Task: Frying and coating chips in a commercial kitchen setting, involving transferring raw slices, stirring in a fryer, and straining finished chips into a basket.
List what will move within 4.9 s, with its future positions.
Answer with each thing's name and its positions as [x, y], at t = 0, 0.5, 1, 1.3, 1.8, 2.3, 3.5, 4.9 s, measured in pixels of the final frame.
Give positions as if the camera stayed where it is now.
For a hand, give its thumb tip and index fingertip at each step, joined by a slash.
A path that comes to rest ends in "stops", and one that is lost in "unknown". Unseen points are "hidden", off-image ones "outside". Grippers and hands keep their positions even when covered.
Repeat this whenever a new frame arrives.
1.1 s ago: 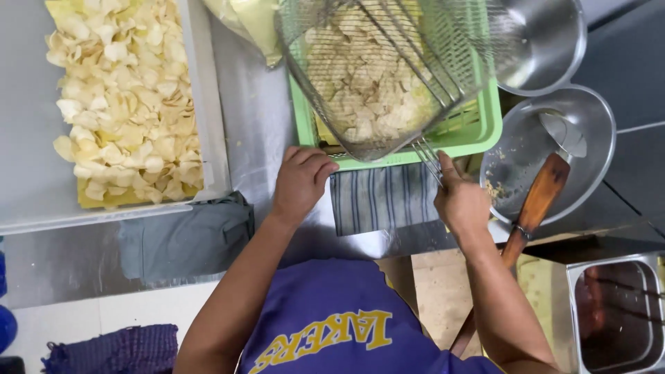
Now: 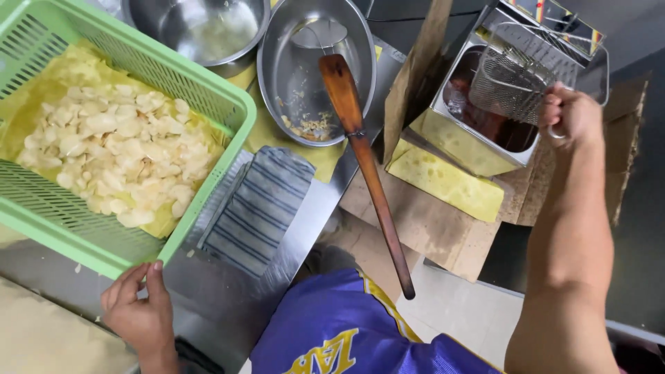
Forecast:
wire mesh fryer basket: [525, 79] [516, 85] [501, 95] stops
wooden-handled mesh skimmer: [356, 138] [356, 138] [358, 142] [383, 140] [353, 107] [172, 141] [238, 171] [298, 129]
right hand: [557, 94]/[556, 89] [557, 99]/[550, 93] [361, 191]/[377, 153] [399, 197]/[402, 170] [413, 192]/[409, 178] [246, 165]/[244, 156] [341, 185]/[315, 165] [320, 173]/[322, 145]

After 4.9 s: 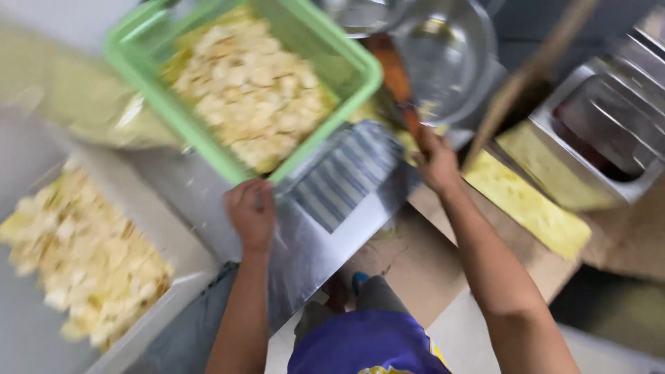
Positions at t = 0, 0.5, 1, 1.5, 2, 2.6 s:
left hand: [267, 184]/[264, 185] [353, 292]/[350, 272] outside outside outside outside
right hand: [413, 153]/[423, 128] [505, 368]/[511, 343] outside outside outside outside

